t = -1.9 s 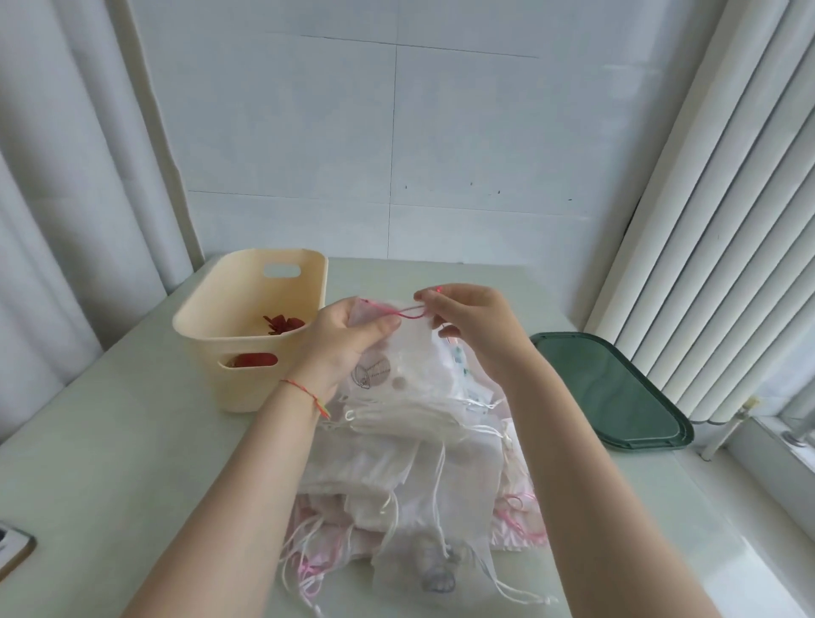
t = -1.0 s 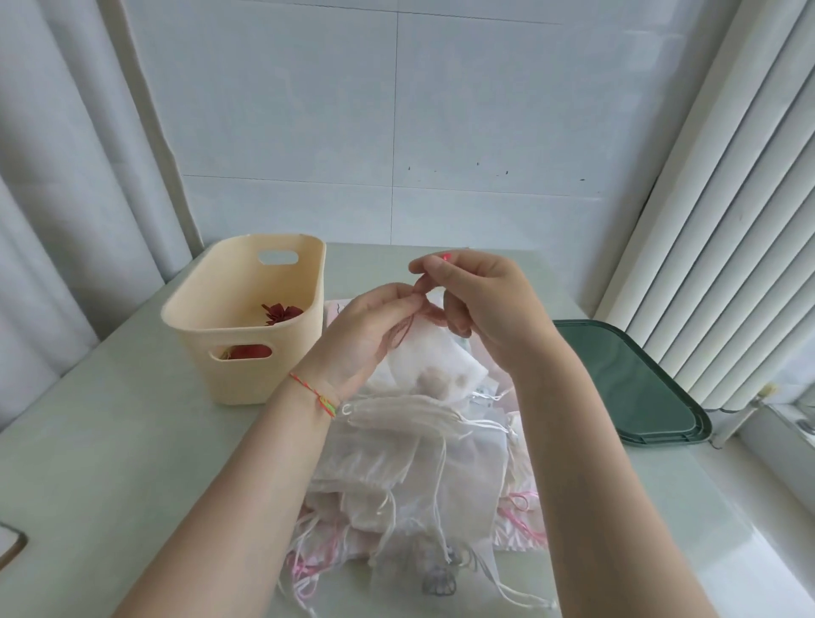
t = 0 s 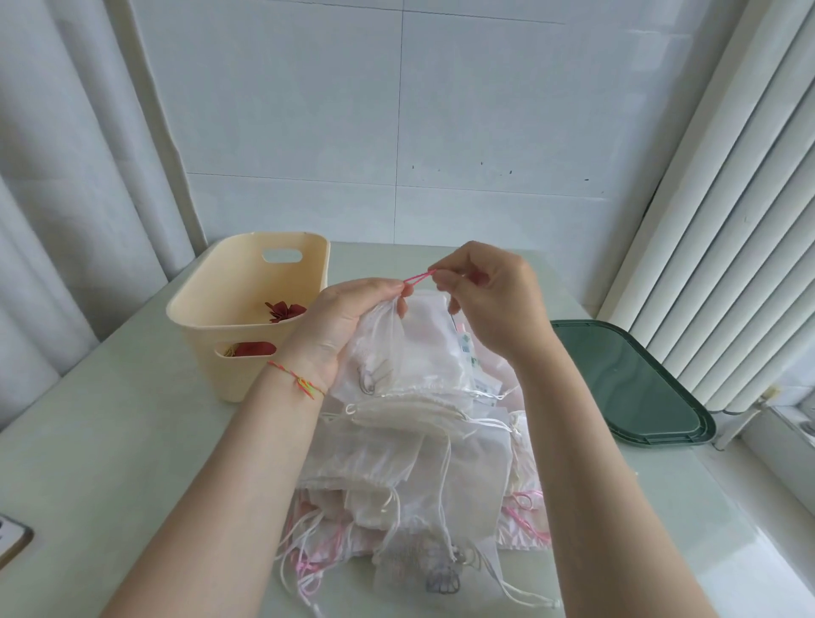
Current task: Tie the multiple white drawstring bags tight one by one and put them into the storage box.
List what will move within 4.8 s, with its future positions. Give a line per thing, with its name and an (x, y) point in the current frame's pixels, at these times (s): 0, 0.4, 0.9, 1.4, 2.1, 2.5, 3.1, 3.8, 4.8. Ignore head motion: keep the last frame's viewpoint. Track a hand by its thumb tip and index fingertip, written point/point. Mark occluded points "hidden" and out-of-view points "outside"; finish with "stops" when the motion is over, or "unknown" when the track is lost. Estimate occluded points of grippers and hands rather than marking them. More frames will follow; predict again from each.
sheer white bag with red drawstring: (379, 347) (375, 363) (393, 337) (405, 346) (387, 347) (387, 356) (390, 350) (398, 353) (397, 349)
left hand: (401, 283)/(413, 296) (417, 309)/(418, 317) (396, 267)/(406, 268) (418, 299)/(420, 299) (403, 291)/(412, 290) (404, 297)/(415, 303) (411, 292)/(417, 282) (420, 297)/(415, 288) (408, 280)/(413, 282)
right hand: (441, 275)/(436, 277) (436, 276)/(430, 271) (418, 285)/(412, 284) (425, 290)/(420, 293) (405, 298)/(408, 298) (410, 305)/(415, 307) (418, 295)/(423, 303) (419, 294)/(427, 296) (427, 278)/(421, 291)

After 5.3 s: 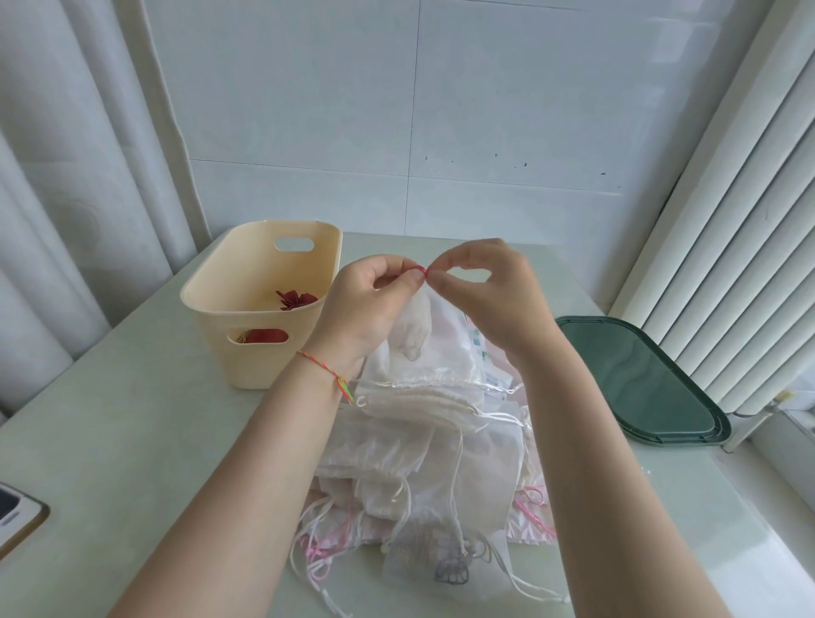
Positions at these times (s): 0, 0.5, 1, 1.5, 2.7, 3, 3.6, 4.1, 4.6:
sheer white bag with red drawstring: (411, 325) (408, 335) (418, 343) (421, 340) (406, 349) (413, 342) (400, 300) (284, 270) hidden
left hand: (417, 269)/(425, 273) (420, 281)/(428, 286) (423, 288)/(436, 292) (425, 280)/(436, 291) (429, 299)/(437, 298) (420, 296)/(418, 312) (384, 247)/(392, 248) (232, 257)/(253, 245) (434, 383)/(428, 362)
right hand: (428, 273)/(431, 272) (429, 283)/(428, 284) (424, 289)/(430, 295) (422, 284)/(427, 288) (442, 299)/(444, 296) (451, 300)/(463, 293) (406, 313)/(420, 313) (331, 247)/(327, 223) (435, 348)/(437, 352)

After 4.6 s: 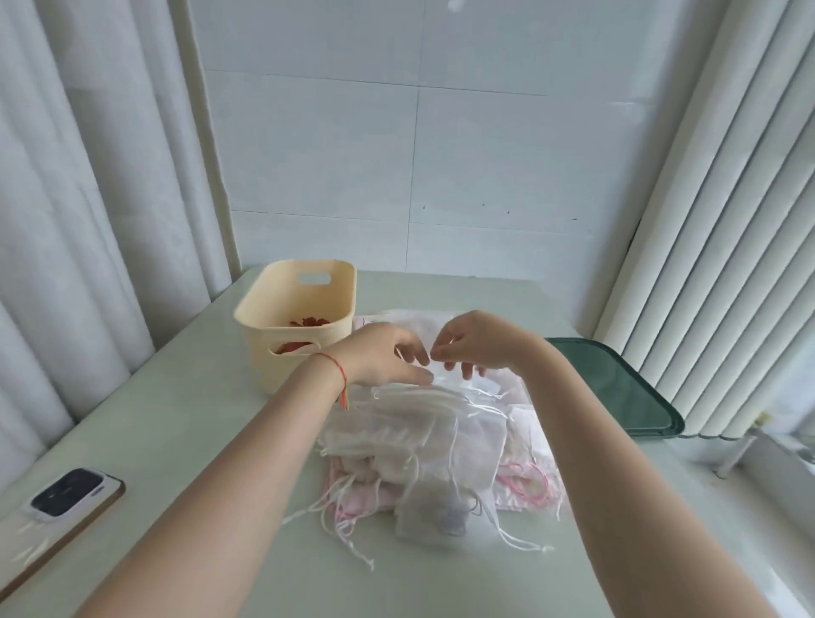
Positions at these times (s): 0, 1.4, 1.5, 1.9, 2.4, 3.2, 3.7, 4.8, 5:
sheer white drawstring bag with two beads: hidden (429, 312) (426, 327) (418, 347) (425, 343) (405, 350) (408, 343) (405, 337) (410, 342)
left hand: (434, 378)/(429, 364) (416, 281)/(427, 293) (417, 289)/(426, 294) (414, 319)/(415, 328) (436, 315)/(442, 291) (425, 308)/(430, 312) (415, 288)/(418, 299) (422, 291)/(428, 292) (435, 302)/(440, 311)
right hand: (435, 353)/(436, 358) (453, 282)/(458, 258) (432, 285)/(435, 271) (483, 274)/(467, 288) (453, 267)/(452, 291) (458, 273)/(459, 282) (441, 290)/(442, 292) (430, 299)/(426, 301) (437, 300)/(434, 303)

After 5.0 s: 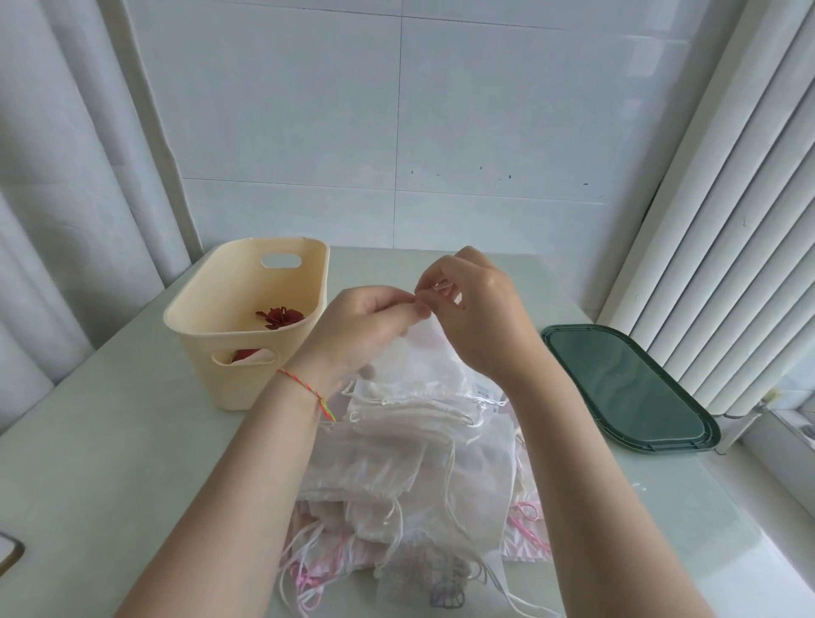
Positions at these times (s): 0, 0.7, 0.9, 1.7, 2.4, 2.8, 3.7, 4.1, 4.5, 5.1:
sheer white drawstring bag with two beads: (392, 350) (392, 353) (388, 355) (375, 360) (388, 347) (389, 345) (399, 356) (384, 359) (387, 363) (390, 364)
left hand: (423, 299)/(430, 310) (405, 289)/(411, 298) (409, 292)/(414, 303) (413, 316)/(407, 314) (405, 287)/(409, 290) (387, 282)/(393, 286) (407, 288)/(417, 299) (405, 294)/(403, 311) (406, 312)/(407, 309) (414, 312)/(410, 311)
right hand: (426, 294)/(423, 299) (405, 298)/(409, 305) (408, 303)/(409, 311) (393, 304)/(395, 294) (424, 281)/(421, 286) (398, 286)/(409, 287) (408, 294)/(412, 294) (402, 301)/(408, 302) (422, 312)/(423, 307) (430, 304)/(440, 303)

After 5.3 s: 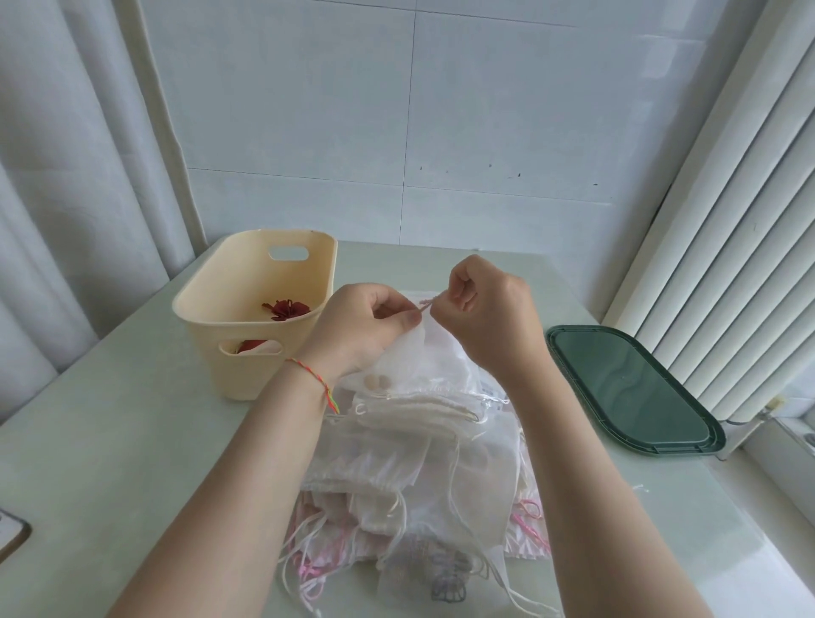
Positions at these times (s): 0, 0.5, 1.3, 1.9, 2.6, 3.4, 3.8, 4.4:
sheer white drawstring bag with two beads: (395, 359) (395, 300) hidden hidden hidden hidden hidden hidden
sheer white drawstring bag with dark contents: (441, 575) (441, 575) (441, 575) (441, 575) (441, 575) (431, 561) outside (419, 510)
left hand: (420, 310)/(419, 313) (380, 248)/(384, 244) (336, 317)/(342, 319) (448, 517)/(427, 479) (329, 498)/(306, 506) (403, 521)/(403, 548) (439, 600)/(433, 559) (412, 415)/(412, 411)
right hand: (442, 297)/(454, 296) (399, 326)/(409, 334) (385, 322)/(384, 329) (440, 409)/(440, 397) (396, 540)/(409, 519) (443, 587)/(457, 569) (467, 581)/(478, 596) (477, 439)/(455, 451)

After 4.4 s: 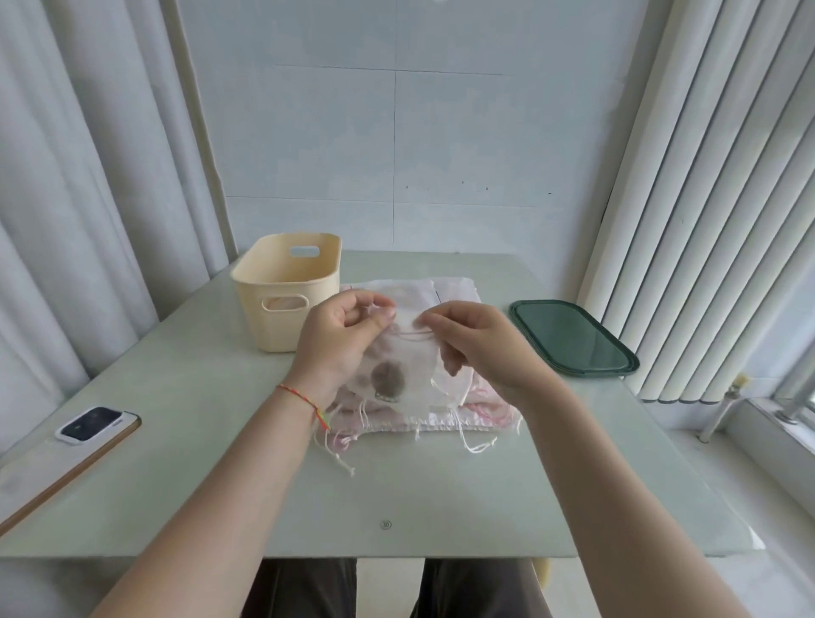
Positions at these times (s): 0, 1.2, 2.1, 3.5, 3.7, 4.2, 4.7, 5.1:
sheer white drawstring bag with dark contents: (397, 363) (388, 293) (399, 291) (385, 283) (385, 285) (388, 287) (378, 293) (386, 291)
left hand: (391, 309)/(391, 305) (409, 252)/(409, 267) (406, 251)/(421, 253) (389, 240)/(397, 246) (390, 242)/(398, 251) (394, 249)/(396, 244) (400, 264)/(398, 262) (398, 248)/(400, 251)
right hand: (430, 320)/(418, 330) (457, 210)/(460, 223) (418, 223)/(409, 221) (393, 246)/(395, 252) (396, 247)/(398, 254) (398, 252)/(401, 262) (390, 248)/(391, 242) (408, 241)/(405, 250)

